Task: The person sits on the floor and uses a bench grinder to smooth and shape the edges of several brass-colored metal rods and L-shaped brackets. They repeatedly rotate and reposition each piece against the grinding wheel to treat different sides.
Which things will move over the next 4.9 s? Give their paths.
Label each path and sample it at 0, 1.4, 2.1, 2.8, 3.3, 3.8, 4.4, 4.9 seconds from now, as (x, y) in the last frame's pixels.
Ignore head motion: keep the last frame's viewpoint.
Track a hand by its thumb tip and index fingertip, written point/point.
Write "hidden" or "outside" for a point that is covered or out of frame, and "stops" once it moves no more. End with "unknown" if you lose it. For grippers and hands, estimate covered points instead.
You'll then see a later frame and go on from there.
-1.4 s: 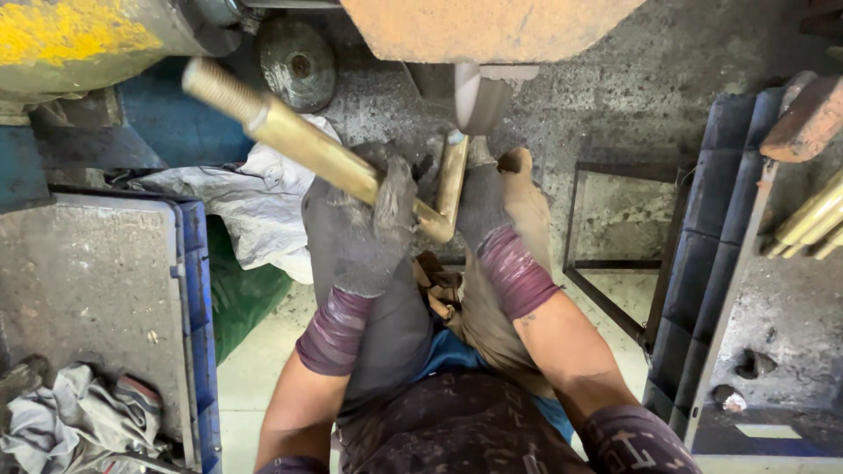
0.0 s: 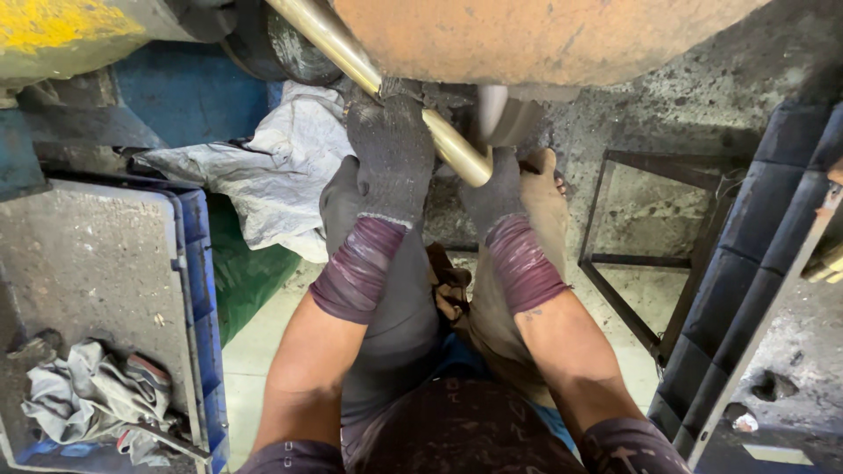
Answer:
L-shaped brass pipe: (375, 82) (414, 363) (411, 299) (405, 117) (415, 115) (406, 104) (389, 153) (439, 353)
reddish-brown polishing compound block: (836, 174) (836, 174) outside (602, 233) (485, 184) (675, 212) outside outside
left hand: (398, 90)/(400, 97) (399, 322)/(386, 267) (466, 277)/(480, 256) (411, 150)/(419, 136) (437, 147)/(421, 130) (412, 144)/(429, 120) (428, 164)/(449, 132) (499, 331)/(502, 274)
right hand: (500, 129)/(479, 113) (600, 369)/(565, 360) outside (557, 253)/(559, 219) (471, 187)/(470, 179) (673, 218)/(663, 203) outside (757, 325)/(696, 305)

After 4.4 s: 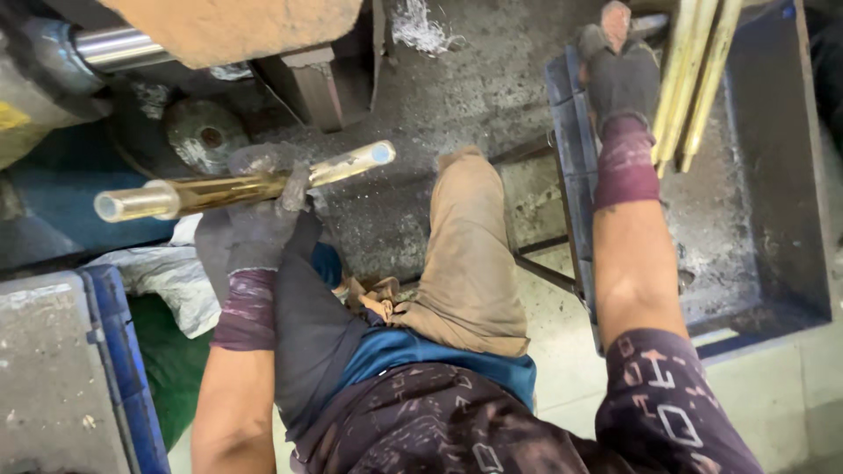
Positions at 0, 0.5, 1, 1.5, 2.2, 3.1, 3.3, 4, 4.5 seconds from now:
L-shaped brass pipe: (250, 190) (275, 300) (278, 320) (241, 212) (252, 134) (244, 138) (252, 129) (283, 129) (256, 136)
reddish-brown polishing compound block: (611, 37) (606, 54) stops
left hand: (290, 193)/(296, 163) (306, 258)/(311, 222) (257, 264)/(258, 226) (257, 203)/(232, 176) (291, 141)/(295, 125) (260, 161)/(248, 155) (271, 140)/(270, 140) (287, 140)/(276, 134) (262, 150)/(271, 122)
right hand: (597, 44)/(609, 63) (512, 202)/(474, 207) (402, 198)/(379, 206) (364, 149)/(348, 172) (389, 125)/(374, 137) (388, 184)/(388, 175) (388, 141)/(376, 152) (401, 129)/(384, 140) (367, 144)/(351, 146)

